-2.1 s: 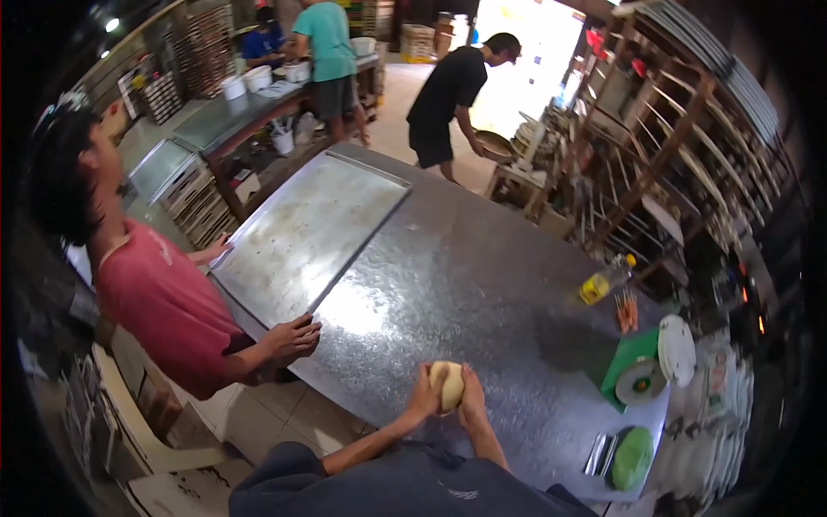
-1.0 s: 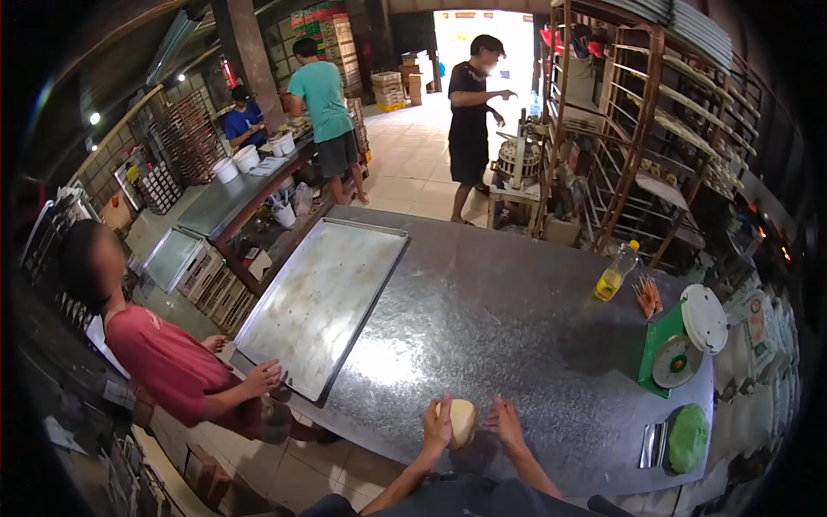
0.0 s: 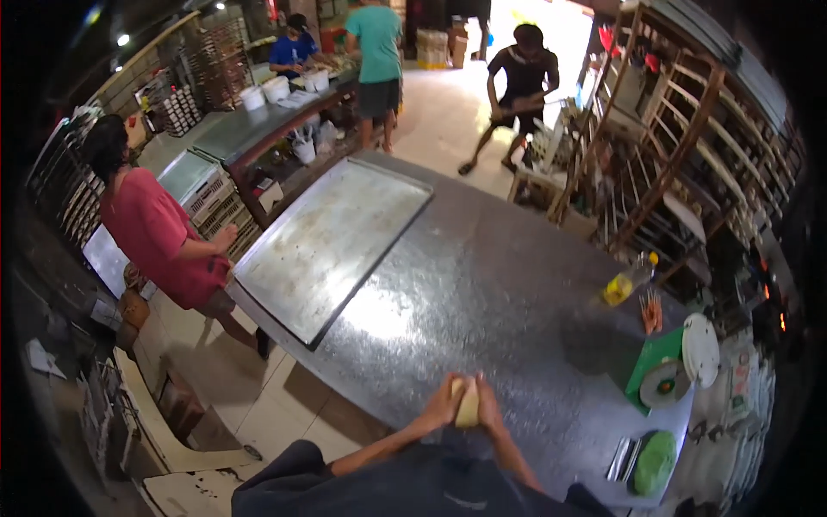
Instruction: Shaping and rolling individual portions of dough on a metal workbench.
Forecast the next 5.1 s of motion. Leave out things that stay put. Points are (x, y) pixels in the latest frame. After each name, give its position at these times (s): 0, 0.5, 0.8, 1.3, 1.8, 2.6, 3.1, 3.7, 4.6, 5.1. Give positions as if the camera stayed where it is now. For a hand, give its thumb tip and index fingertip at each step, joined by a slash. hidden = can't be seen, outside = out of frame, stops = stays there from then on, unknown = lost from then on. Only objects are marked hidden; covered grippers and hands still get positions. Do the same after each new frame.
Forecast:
large pale dough ball: (467, 402) (458, 398) (464, 405) (455, 388) (456, 384) (454, 383) (460, 392) (473, 391) (497, 409) (570, 424)
left hand: (464, 384)/(460, 382) (448, 373)/(453, 379) (452, 376)/(456, 381) (452, 386)/(441, 370) (458, 384)/(451, 367) (455, 383)/(449, 364) (447, 359)/(466, 373) (454, 364)/(468, 369) (519, 395)/(508, 386) (608, 422)/(581, 400)
right hand: (484, 373)/(465, 378) (477, 375)/(470, 382) (478, 375)/(463, 388) (469, 384)/(478, 378) (466, 380)/(473, 374) (462, 383)/(473, 380) (494, 364)/(470, 366) (512, 357)/(487, 369) (547, 385)/(521, 388) (597, 421)/(601, 409)

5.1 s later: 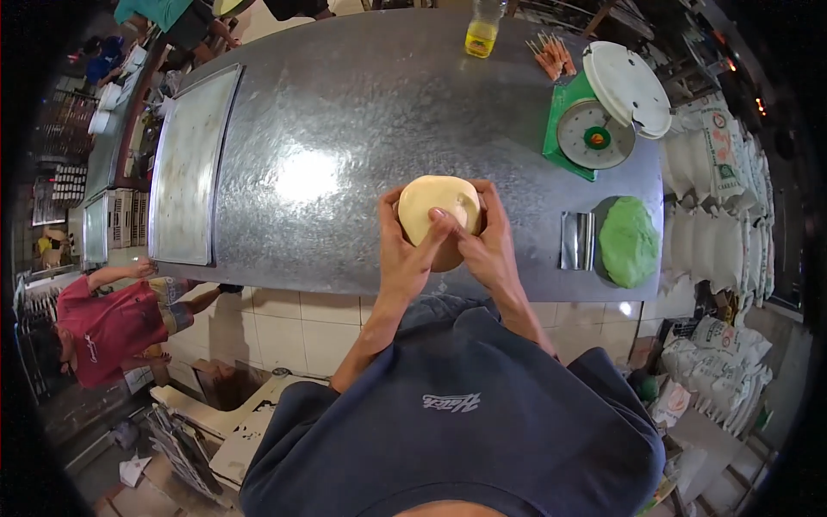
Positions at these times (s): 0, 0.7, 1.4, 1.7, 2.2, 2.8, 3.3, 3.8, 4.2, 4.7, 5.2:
large pale dough ball: (439, 218) (471, 225) (503, 207) (497, 208) (495, 211) (628, 115) (628, 85) (631, 77) (518, 186) (519, 184) (492, 218)
left hand: (445, 210)/(416, 187) (450, 199)/(467, 189) (419, 262)/(401, 258) (419, 267)/(402, 269) (420, 267)/(403, 267) (407, 270)/(390, 271) (409, 270)/(393, 271) (414, 268)/(399, 270) (415, 267)/(398, 271) (415, 271)/(401, 273) (471, 252)/(440, 213)
right hand: (433, 212)/(455, 190) (519, 179)/(480, 182) (522, 185)/(526, 183) (492, 188)/(501, 184) (488, 193)/(498, 188) (626, 92)/(653, 99) (628, 83)/(648, 80) (614, 69)/(633, 66) (524, 168)/(548, 155) (532, 183)/(541, 194) (505, 207)/(509, 196)

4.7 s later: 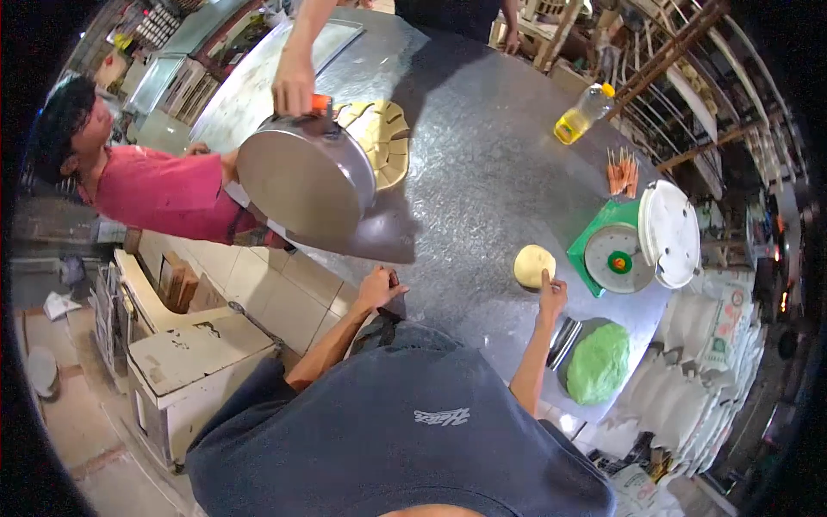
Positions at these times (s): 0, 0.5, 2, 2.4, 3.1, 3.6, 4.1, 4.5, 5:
large pale dough ball: (534, 266) (496, 282) (460, 297) (460, 297) (460, 297) (463, 295) (464, 305) (462, 302) (456, 300)
small dough piece: hidden hidden hidden hidden (492, 301) (511, 294) (531, 165) (467, 160) (467, 160)
left hand: (405, 290)/(392, 285) (462, 300)/(455, 253) (488, 318)/(492, 295) (486, 310)/(491, 297) (486, 308)/(492, 296) (480, 313)/(485, 296) (465, 321)/(472, 292) (466, 318)/(474, 287) (473, 313)/(478, 297)
right hand: (545, 271)/(548, 284) (512, 278)/(520, 271) (491, 302)/(495, 298) (486, 305)/(492, 296) (488, 303)/(494, 297) (500, 297)/(512, 288) (543, 214)/(559, 209) (473, 310)/(480, 305) (483, 308)/(487, 303)

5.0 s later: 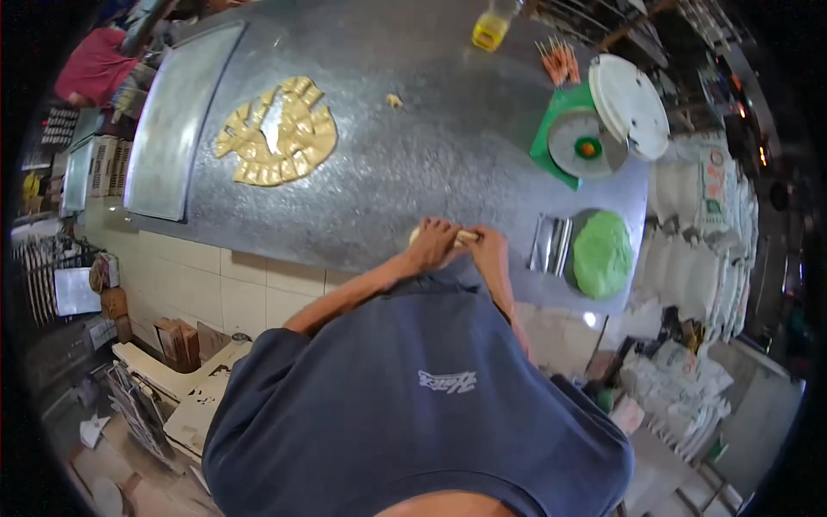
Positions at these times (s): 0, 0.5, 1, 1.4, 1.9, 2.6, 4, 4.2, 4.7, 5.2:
small dough piece: (469, 237) (618, 125) (390, 134) stops
small dough piece: hidden hidden hidden hidden (473, 246) (533, 29) (393, 101) stops
small dough piece: hidden hidden hidden hidden hidden hidden (475, 235) (473, 235) (490, 103) (426, 83)
left hand: (459, 248)/(457, 230) (463, 247)/(459, 225) (447, 266)/(444, 224) (456, 268)/(459, 223) (461, 251)/(464, 240) (431, 253)/(416, 223) (467, 244)/(466, 231) (467, 241)/(467, 227) (448, 263)/(444, 223) (437, 264)/(430, 229)
right hand: (466, 239)/(468, 233) (615, 170)/(639, 132) (446, 219)/(455, 208) (454, 246)/(463, 230) (467, 245)/(472, 242) (504, 55)/(533, 41) (466, 236)/(474, 233) (468, 239)/(473, 236) (497, 112)/(503, 103) (431, 117)/(439, 104)

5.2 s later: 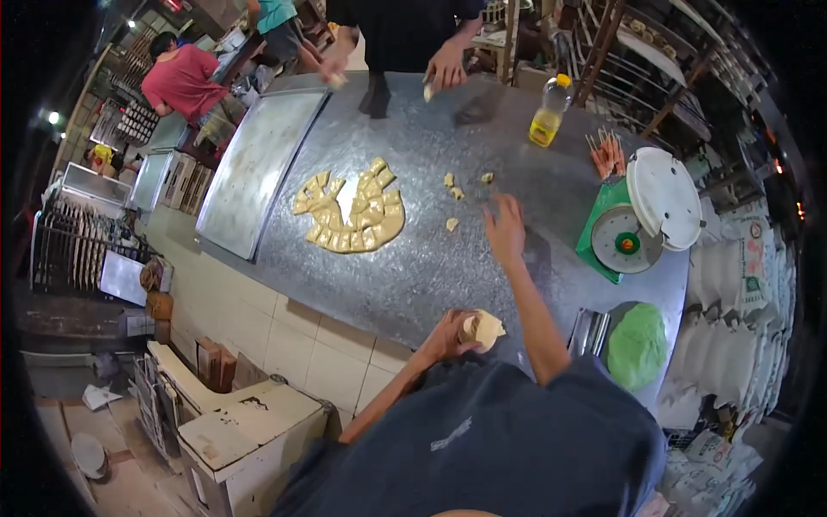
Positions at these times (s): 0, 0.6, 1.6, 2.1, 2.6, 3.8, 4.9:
small dough piece: hidden hidden (537, 227) (492, 221) stops
small dough piece: hidden hidden hidden hidden hidden (510, 330) (460, 210)
left hand: (479, 347)/(478, 315) (505, 338)/(506, 300) (505, 335)/(501, 315) (476, 332)/(460, 300) (500, 340)/(503, 305) (497, 355)/(496, 316) (488, 349)/(482, 314)
right hand: (488, 212)/(496, 199) (499, 318)/(503, 312) (547, 243)/(558, 215) (492, 296)/(500, 291) (498, 323)/(502, 312) (502, 332)/(509, 326) (450, 230)/(463, 217)

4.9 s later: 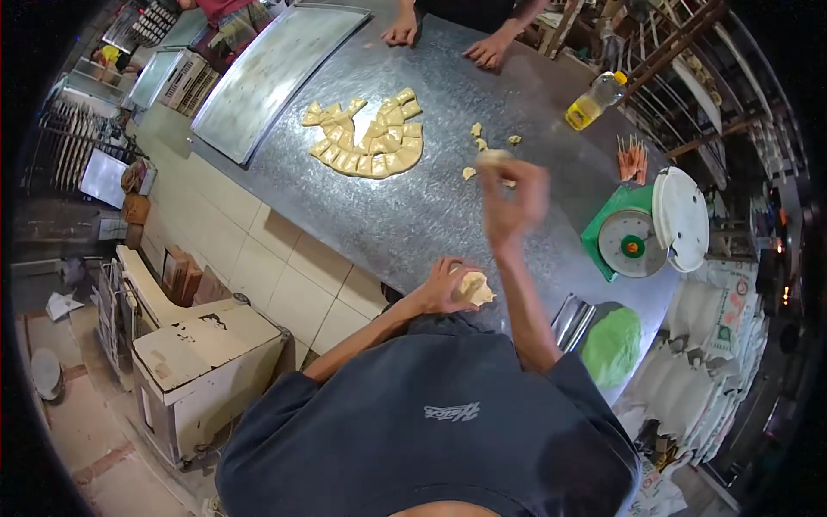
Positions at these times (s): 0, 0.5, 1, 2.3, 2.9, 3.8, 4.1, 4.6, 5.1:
large pale dough ball: (472, 288) (469, 288) (465, 284) (467, 286) (466, 289) (470, 291) (464, 290) (443, 249) (464, 267)
small dough piece: (492, 159) (450, 183) stops
small dough piece: hidden hidden hidden hidden hidden (575, 213) (564, 206) (497, 205) (497, 205)
left hand: (474, 308)/(476, 271) (458, 294)/(459, 259) (481, 298)/(499, 282) (466, 282)/(465, 254) (474, 296)/(479, 258) (475, 315)/(486, 278) (472, 298)/(471, 273) (439, 225)/(432, 223) (459, 252)/(458, 236)
right hand: (482, 174)/(499, 165) (498, 287)/(502, 281) (487, 295)/(489, 289) (498, 245)/(505, 236) (474, 278)/(481, 270) (569, 224)/(589, 207) (546, 211)/(568, 210) (456, 250)/(462, 242) (482, 274)/(482, 265)

